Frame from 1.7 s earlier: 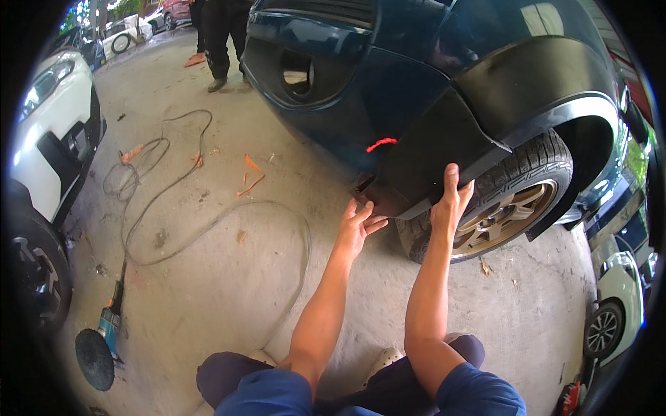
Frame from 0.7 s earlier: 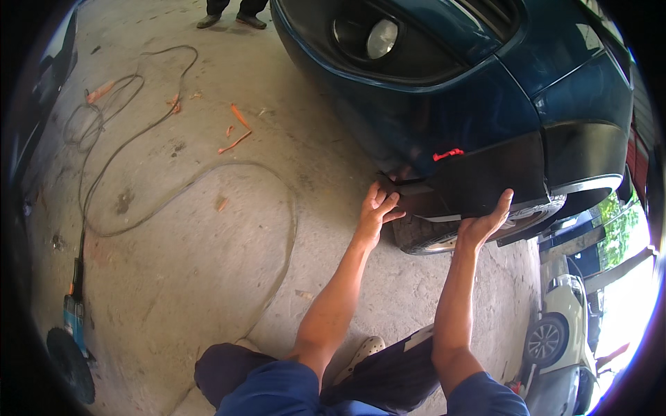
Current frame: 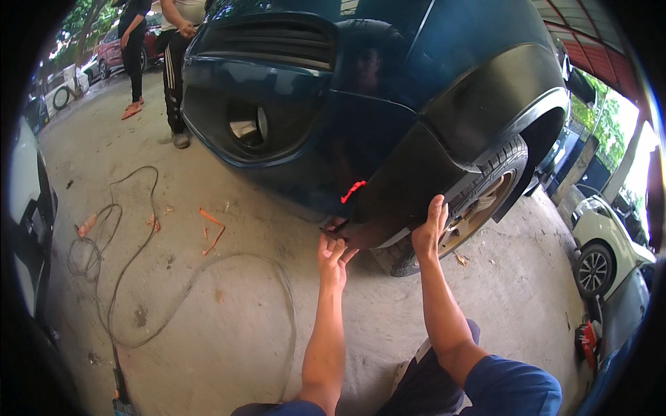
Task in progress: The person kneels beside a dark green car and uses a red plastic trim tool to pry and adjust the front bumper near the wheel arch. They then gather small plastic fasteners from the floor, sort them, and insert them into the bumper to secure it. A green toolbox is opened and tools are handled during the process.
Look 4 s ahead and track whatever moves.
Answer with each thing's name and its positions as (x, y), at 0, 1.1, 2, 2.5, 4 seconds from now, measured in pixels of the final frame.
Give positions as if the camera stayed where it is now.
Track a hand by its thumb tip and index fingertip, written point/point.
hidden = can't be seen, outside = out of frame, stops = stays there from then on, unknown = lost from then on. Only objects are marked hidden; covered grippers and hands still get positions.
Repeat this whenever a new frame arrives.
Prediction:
black plastic fender flare piece: (408, 187) (402, 187) (350, 182) (329, 176) (336, 170)
left hand: (342, 239)/(335, 226) (294, 236)/(284, 225) (299, 240)/(301, 228) (294, 235)/(293, 223) (303, 235)/(295, 224)
right hand: (440, 198)/(427, 188) (413, 191)/(415, 184) (383, 217)/(406, 180) (389, 227)/(412, 185) (399, 226)/(417, 189)

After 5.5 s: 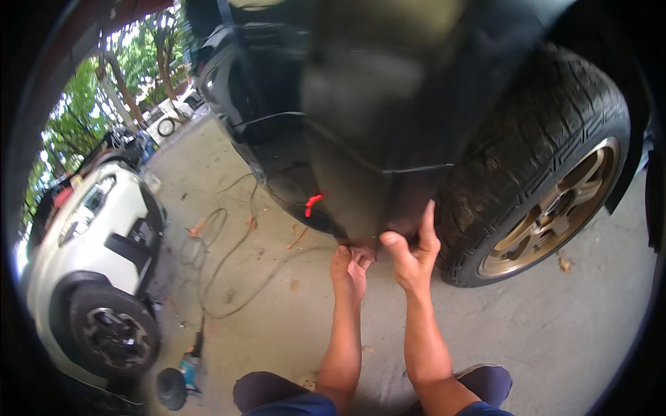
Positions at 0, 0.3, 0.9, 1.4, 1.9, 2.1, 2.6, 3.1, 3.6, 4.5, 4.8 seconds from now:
black plastic fender flare piece: (377, 196) (409, 189) (418, 182) (413, 179) (415, 178) (416, 179) (415, 180) (393, 181) (399, 179) (374, 188) (391, 187)
left hand: (339, 247)/(350, 233) (358, 243)/(361, 228) (361, 240)/(363, 232) (359, 240)/(361, 232) (363, 240)/(363, 232) (363, 240)/(363, 228) (335, 239)/(318, 229) (349, 166)/(329, 143) (343, 174)/(326, 142) (336, 175)/(323, 133) (307, 182)/(298, 153)
right hand: (377, 238)/(414, 184) (392, 229)/(449, 186) (382, 220)/(440, 187) (383, 217)/(445, 186) (385, 215)/(449, 183) (389, 209)/(446, 178) (396, 210)/(453, 179) (387, 217)/(441, 186) (387, 217)/(438, 184) (356, 223)/(417, 174) (365, 219)/(412, 182)

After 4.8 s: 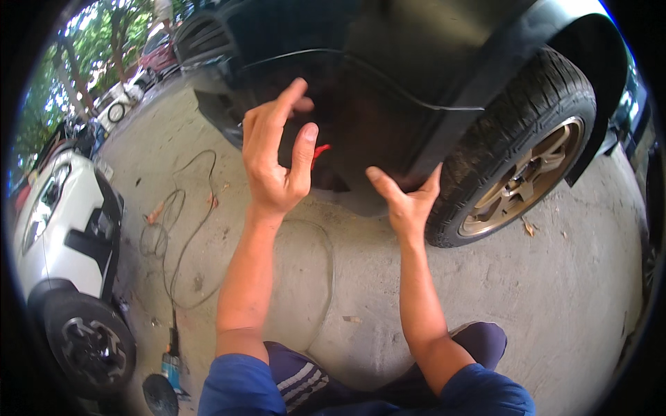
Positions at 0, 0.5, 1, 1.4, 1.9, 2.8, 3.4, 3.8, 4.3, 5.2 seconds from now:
black plastic fender flare piece: (393, 140) (403, 130) (409, 127) (408, 131) (410, 132) (419, 135) stops
red tape backing strip: (319, 153) (324, 150) (329, 147) (318, 158) (308, 188) (344, 227) (341, 203) (339, 186) (327, 204) (355, 206)
left hand: (317, 130)/(312, 98) (329, 151)/(330, 144) (318, 151)/(314, 149) (294, 161)/(294, 159) (272, 191)/(272, 189) (321, 205)/(319, 193) (339, 197)/(339, 197) (328, 185)/(330, 188) (329, 204)/(330, 198) (354, 197)/(361, 203)
right hand: (370, 171)/(411, 137) (392, 161)/(433, 131) (399, 158)/(440, 127) (398, 158)/(440, 126) (400, 156)/(442, 125) (409, 154)/(447, 124) (422, 147)/(432, 134) (425, 145)/(430, 132) (428, 144)/(430, 133) (409, 154)/(447, 127)

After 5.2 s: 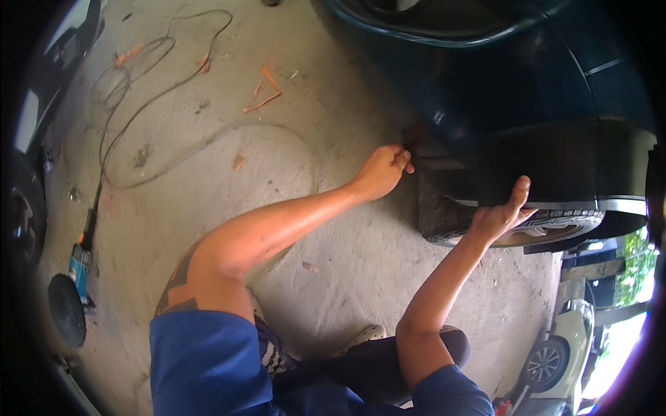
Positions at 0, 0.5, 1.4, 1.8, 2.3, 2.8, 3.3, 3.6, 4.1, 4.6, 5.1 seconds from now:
black plastic fender flare piece: (526, 164) (515, 154) (512, 150) (515, 156) (515, 152) (512, 152) (512, 155) (516, 155) (518, 155) (522, 151) (535, 160)
red tape backing strip: (407, 166) (391, 177) (388, 181) (389, 181) (385, 180) (392, 175) (394, 168) (394, 162) (396, 163) (398, 174) (410, 185)
left hand: (414, 158)/(409, 166) (423, 161)/(409, 158) (421, 158)/(408, 160) (422, 157)/(409, 161) (419, 158)/(407, 163) (420, 160)/(407, 163) (426, 157)/(412, 165) (431, 158)/(414, 165) (429, 158)/(413, 163) (429, 158)/(411, 165) (442, 176)/(418, 190)
right hand: (521, 176)/(538, 173) (504, 171)/(526, 171) (541, 169)/(553, 172) (554, 147)/(602, 222) (508, 150)/(542, 118) (504, 169)/(561, 121) (515, 172)/(567, 120) (514, 169)/(562, 124) (498, 155)/(522, 138) (504, 151)/(522, 139) (510, 153)/(521, 136)

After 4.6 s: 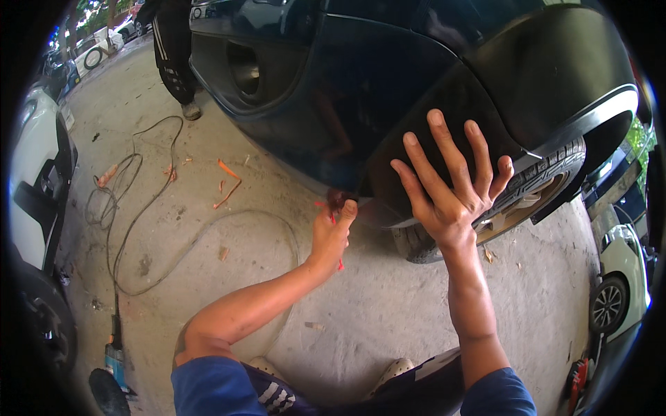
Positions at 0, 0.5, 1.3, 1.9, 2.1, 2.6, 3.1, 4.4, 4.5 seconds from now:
left hand: (350, 200)/(349, 209) (364, 212)/(351, 233) (410, 126)/(366, 160) (404, 127)/(370, 156) (396, 137)/(359, 161) (403, 140)/(366, 160) (390, 126)/(376, 138) (380, 120)/(363, 137) (405, 112)/(374, 136)
right hand: (402, 162)/(410, 141) (408, 162)/(405, 139) (441, 169)/(503, 142) (438, 159)/(461, 137) (440, 155)/(463, 136) (438, 156)/(460, 133) (441, 155)/(464, 130) (458, 161)/(478, 126) (460, 161)/(476, 127)

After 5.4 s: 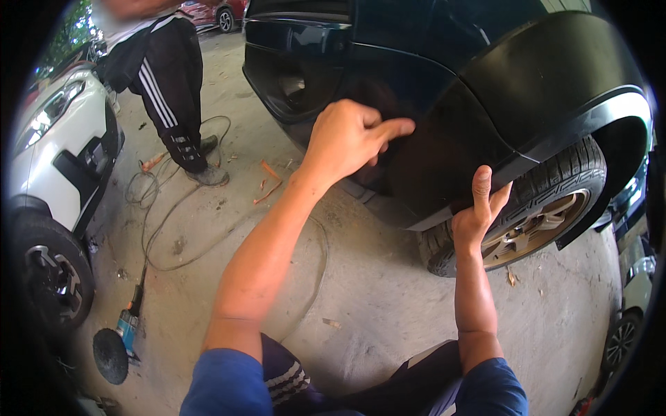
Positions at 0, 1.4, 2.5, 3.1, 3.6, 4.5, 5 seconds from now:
red tape backing strip: hidden hidden (332, 211) (347, 214) (358, 216) (374, 221) (372, 223)
left hand: (414, 130)/(378, 152) (407, 133)/(430, 103) (354, 188)/(341, 195) (379, 196)/(348, 204) (377, 205)/(347, 209) (379, 203)/(380, 208) (375, 204)/(378, 210)

